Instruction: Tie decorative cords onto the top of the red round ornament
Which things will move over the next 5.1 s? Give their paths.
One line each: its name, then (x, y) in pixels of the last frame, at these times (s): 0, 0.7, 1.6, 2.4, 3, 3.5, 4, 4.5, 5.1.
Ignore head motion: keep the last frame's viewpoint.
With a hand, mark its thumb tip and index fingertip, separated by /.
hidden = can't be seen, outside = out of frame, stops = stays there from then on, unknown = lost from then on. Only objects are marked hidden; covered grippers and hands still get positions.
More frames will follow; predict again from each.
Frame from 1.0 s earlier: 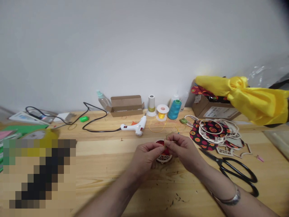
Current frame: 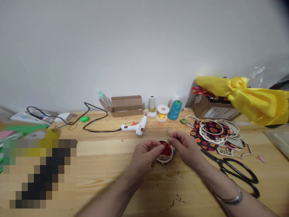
thin green and gold decorative cords: (168, 140) (172, 138) (164, 143) (162, 142) (157, 143) (162, 141) (164, 142) stops
left hand: (165, 145)/(163, 150) (166, 157)/(170, 159) (167, 149)/(169, 150) (164, 146)/(165, 148) (158, 141)/(156, 144) (164, 146)/(165, 148) (168, 148)/(168, 149) (166, 147)/(168, 150) (166, 145)/(166, 150)
right hand: (168, 139)/(171, 144) (171, 135)/(175, 141) (163, 144)/(167, 148) (164, 144)/(163, 145) (160, 165)/(162, 170) (163, 142)/(163, 143) (164, 144)/(168, 146) (164, 143)/(169, 146) (163, 146)/(167, 148)

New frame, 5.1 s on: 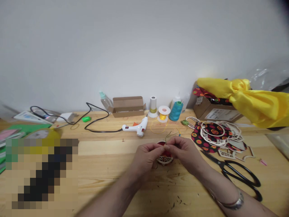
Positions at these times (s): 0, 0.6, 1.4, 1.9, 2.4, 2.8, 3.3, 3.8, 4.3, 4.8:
thin green and gold decorative cords: (165, 143) (169, 142) (168, 142) (165, 142) (165, 144) (163, 144) (161, 142) (158, 141) (164, 143) (166, 143)
left hand: (167, 146)/(167, 151) (168, 150)/(167, 154) (157, 145)/(159, 139) (166, 148)/(169, 149) (167, 150)/(167, 153) (166, 149)/(166, 153) (162, 143)/(161, 146) (159, 142)/(157, 147) (169, 149)/(169, 152) (168, 148)/(169, 151)
right hand: (164, 146)/(168, 149) (170, 140)/(171, 145) (166, 143)/(171, 148) (165, 146)/(169, 149) (164, 149)/(169, 151) (163, 149)/(168, 151) (165, 147)/(168, 155) (161, 172)/(162, 171) (164, 146)/(166, 147) (166, 143)/(170, 148)

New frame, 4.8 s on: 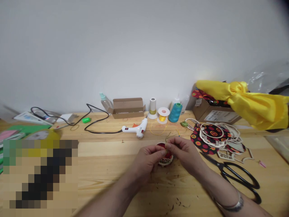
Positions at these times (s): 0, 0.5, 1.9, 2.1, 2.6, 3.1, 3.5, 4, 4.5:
left hand: (167, 149)/(168, 152) (168, 151)/(169, 151) (169, 153)/(169, 157) (170, 156)/(169, 160) (168, 151)/(169, 156) (169, 152)/(170, 154) (168, 151)/(170, 153) (166, 148)/(168, 152) (167, 157)/(169, 162)
right hand: (166, 145)/(169, 150) (165, 145)/(167, 149) (164, 149)/(166, 152) (165, 142)/(166, 149) (162, 148)/(161, 151) (165, 146)/(168, 149) (165, 146)/(168, 149) (167, 146)/(167, 146) (171, 139)/(172, 142)

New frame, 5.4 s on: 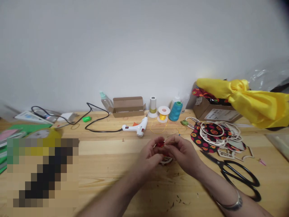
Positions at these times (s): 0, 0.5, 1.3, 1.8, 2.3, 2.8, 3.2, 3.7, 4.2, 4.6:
thin green and gold decorative cords: (164, 143) (164, 144) (164, 144) (160, 142) (158, 142) (160, 142) (164, 142) (166, 142) stops
left hand: (165, 154)/(165, 139) (167, 148)/(167, 152) (166, 149)/(166, 153) (163, 143)/(163, 147) (160, 143)/(159, 144) (162, 143)/(161, 147) (166, 149)/(169, 152) (165, 147)/(168, 150) (169, 148)/(169, 150) (168, 149)/(168, 152)
right hand: (166, 145)/(166, 147) (166, 145)/(166, 147) (163, 145)/(168, 146) (166, 143)/(163, 144) (162, 159)/(161, 162) (165, 146)/(164, 145) (163, 143)/(165, 148) (165, 141)/(169, 145) (163, 145)/(167, 149) (166, 142)/(169, 151)

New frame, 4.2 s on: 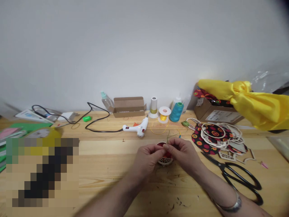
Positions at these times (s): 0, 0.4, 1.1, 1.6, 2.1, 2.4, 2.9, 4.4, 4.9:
thin green and gold decorative cords: (166, 143) (167, 144) (164, 145) (168, 140) (170, 138) (166, 143) (164, 144) (161, 143) (161, 143)
left hand: (170, 150)/(170, 152) (169, 151)/(169, 153) (169, 148)/(168, 152) (164, 147)/(163, 151) (169, 156)/(167, 159) (168, 150)/(170, 145) (168, 149)/(170, 153) (162, 144)/(162, 147) (162, 144)/(160, 146)
right hand: (164, 146)/(168, 150) (167, 143)/(170, 152) (164, 146)/(166, 148) (171, 139)/(172, 144) (170, 138)/(173, 146) (165, 144)/(169, 149) (164, 145)/(167, 149) (169, 149)/(168, 153) unknown

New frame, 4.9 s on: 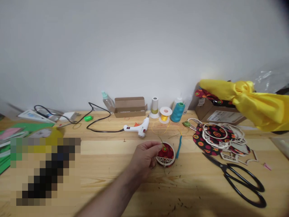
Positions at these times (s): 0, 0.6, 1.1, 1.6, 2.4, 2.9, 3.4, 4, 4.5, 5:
thin green and gold decorative cords: (163, 143) (163, 144) (165, 143) (167, 143) (166, 144) (171, 140) (170, 143) (169, 144) (168, 144) (162, 142)
left hand: (163, 144)/(162, 147) (165, 146)/(165, 148) (169, 148)/(171, 151) (167, 146)/(170, 150) (167, 146)/(168, 151) (167, 152)/(169, 154) (166, 149)/(166, 144) (170, 149)/(172, 154) (169, 150)/(168, 153) (163, 143)/(162, 144)

